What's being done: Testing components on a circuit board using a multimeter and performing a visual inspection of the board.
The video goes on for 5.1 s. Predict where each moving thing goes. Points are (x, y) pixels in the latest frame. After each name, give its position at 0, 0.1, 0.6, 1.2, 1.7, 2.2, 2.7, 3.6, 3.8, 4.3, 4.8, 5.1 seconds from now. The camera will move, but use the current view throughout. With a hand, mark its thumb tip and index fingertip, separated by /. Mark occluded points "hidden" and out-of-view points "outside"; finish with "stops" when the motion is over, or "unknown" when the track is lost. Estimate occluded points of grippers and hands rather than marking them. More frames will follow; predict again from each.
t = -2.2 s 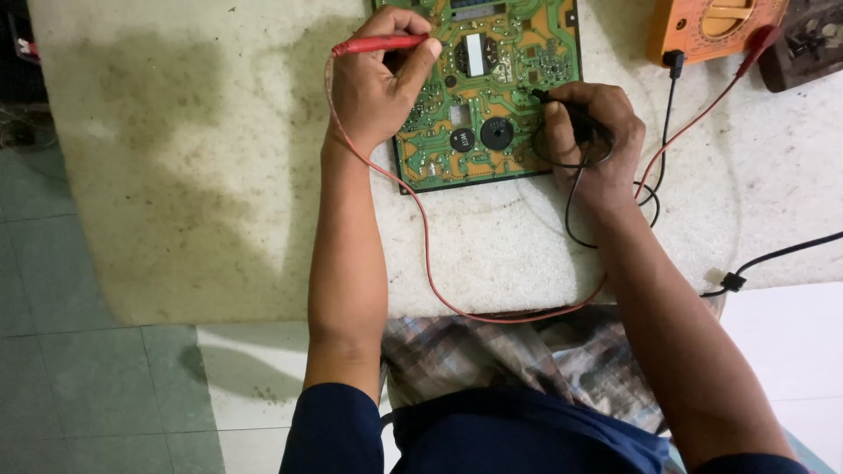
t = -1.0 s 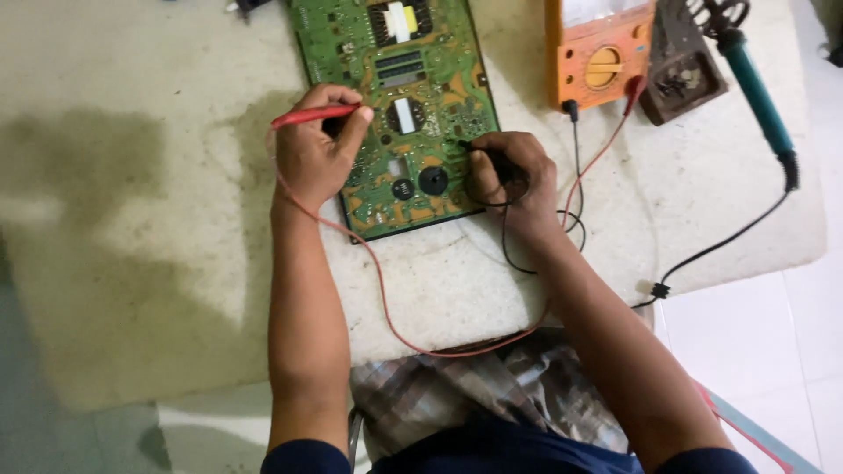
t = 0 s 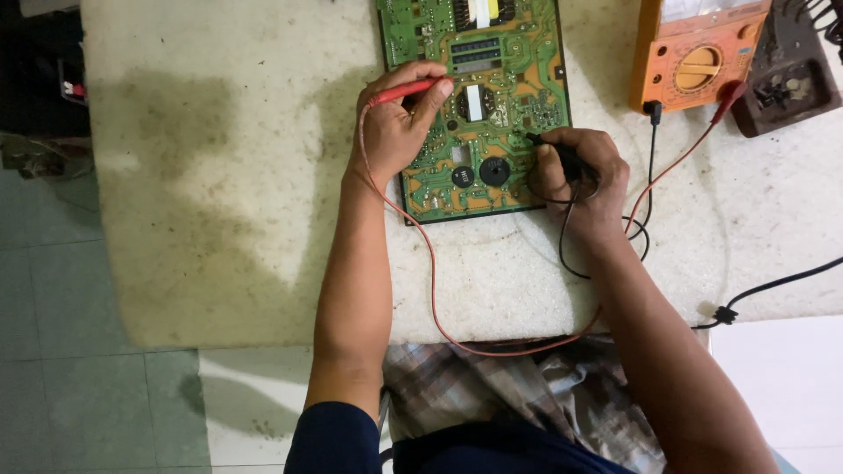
red multimeter probe: (406, 90) (407, 89) (409, 87) (413, 87) (412, 87) (414, 87) (417, 87) (434, 81) (439, 80) (317, 97) (374, 141) (391, 142)
left hand: (448, 85)/(448, 74) (448, 85)/(448, 75) (448, 83)/(450, 75) (451, 81)/(454, 77) (451, 81)/(454, 75) (451, 80)/(456, 74) (454, 82)/(458, 75) (470, 72)/(464, 75) (474, 73)/(467, 78) (348, 73)/(349, 65) (417, 130)/(417, 118) (429, 130)/(432, 117)

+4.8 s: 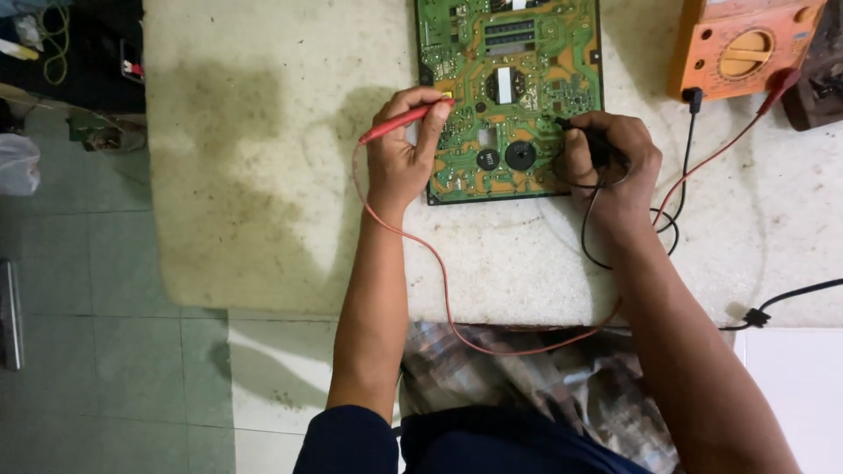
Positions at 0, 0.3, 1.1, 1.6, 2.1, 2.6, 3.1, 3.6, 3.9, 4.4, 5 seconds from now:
red multimeter probe: (402, 118) (418, 120) (419, 116) (417, 115) (398, 113) stops

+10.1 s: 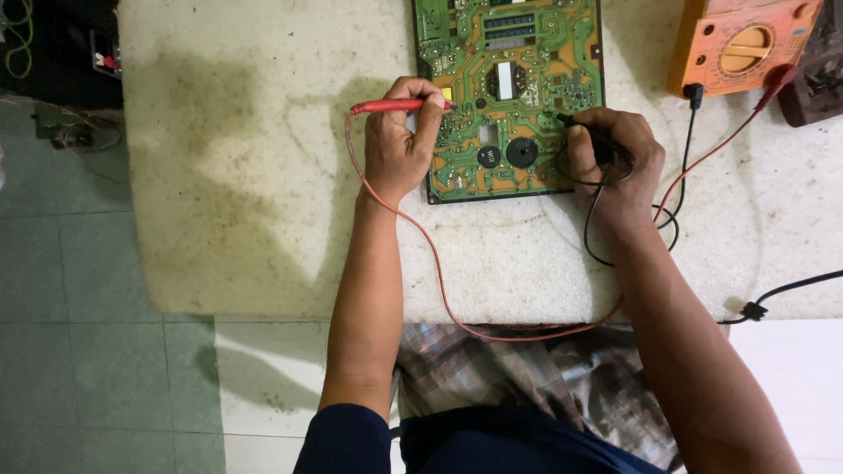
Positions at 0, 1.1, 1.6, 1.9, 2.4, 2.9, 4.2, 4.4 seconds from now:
left hand: (437, 98)/(439, 98) (441, 98)/(443, 100) (441, 98)/(443, 98) (432, 96)/(435, 98) (431, 95)/(434, 99) (441, 94)/(444, 87) stops

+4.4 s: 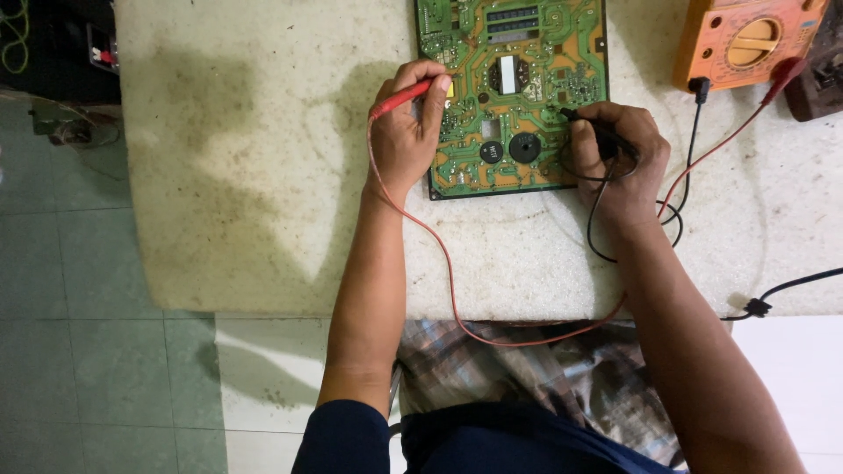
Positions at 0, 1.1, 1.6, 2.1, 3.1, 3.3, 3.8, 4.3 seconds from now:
red multimeter probe: (407, 93) (383, 104) (388, 102) (373, 101) (371, 99) (372, 99) (374, 98) (365, 99)
left hand: (445, 82)/(448, 75) (423, 96)/(428, 97) (425, 94)/(429, 97) (412, 93)/(417, 98) (409, 90)/(415, 95) (410, 90)/(416, 95) (411, 91)/(417, 96) (402, 91)/(409, 99)

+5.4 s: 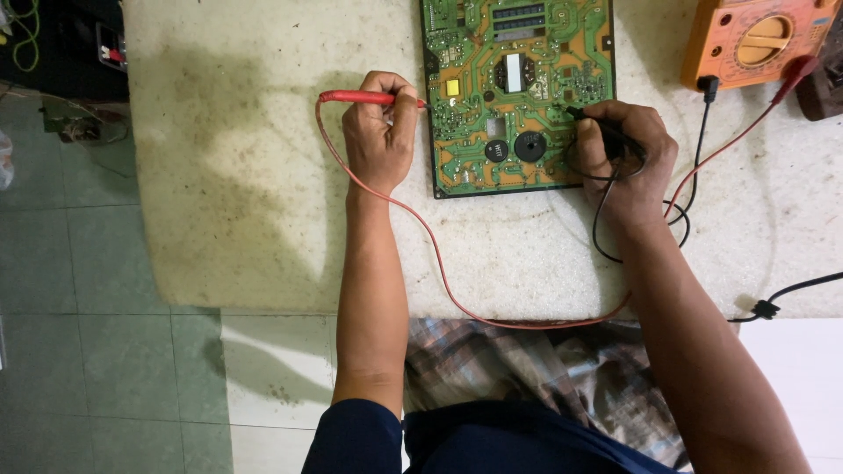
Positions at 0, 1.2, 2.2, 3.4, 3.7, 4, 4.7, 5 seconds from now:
left hand: (405, 92)/(411, 100) (403, 97)/(412, 101) (417, 99)/(423, 106) (421, 94)/(427, 99) (418, 97)/(426, 105) (420, 98)/(427, 109) (421, 94)/(427, 101) (421, 94)/(428, 101)

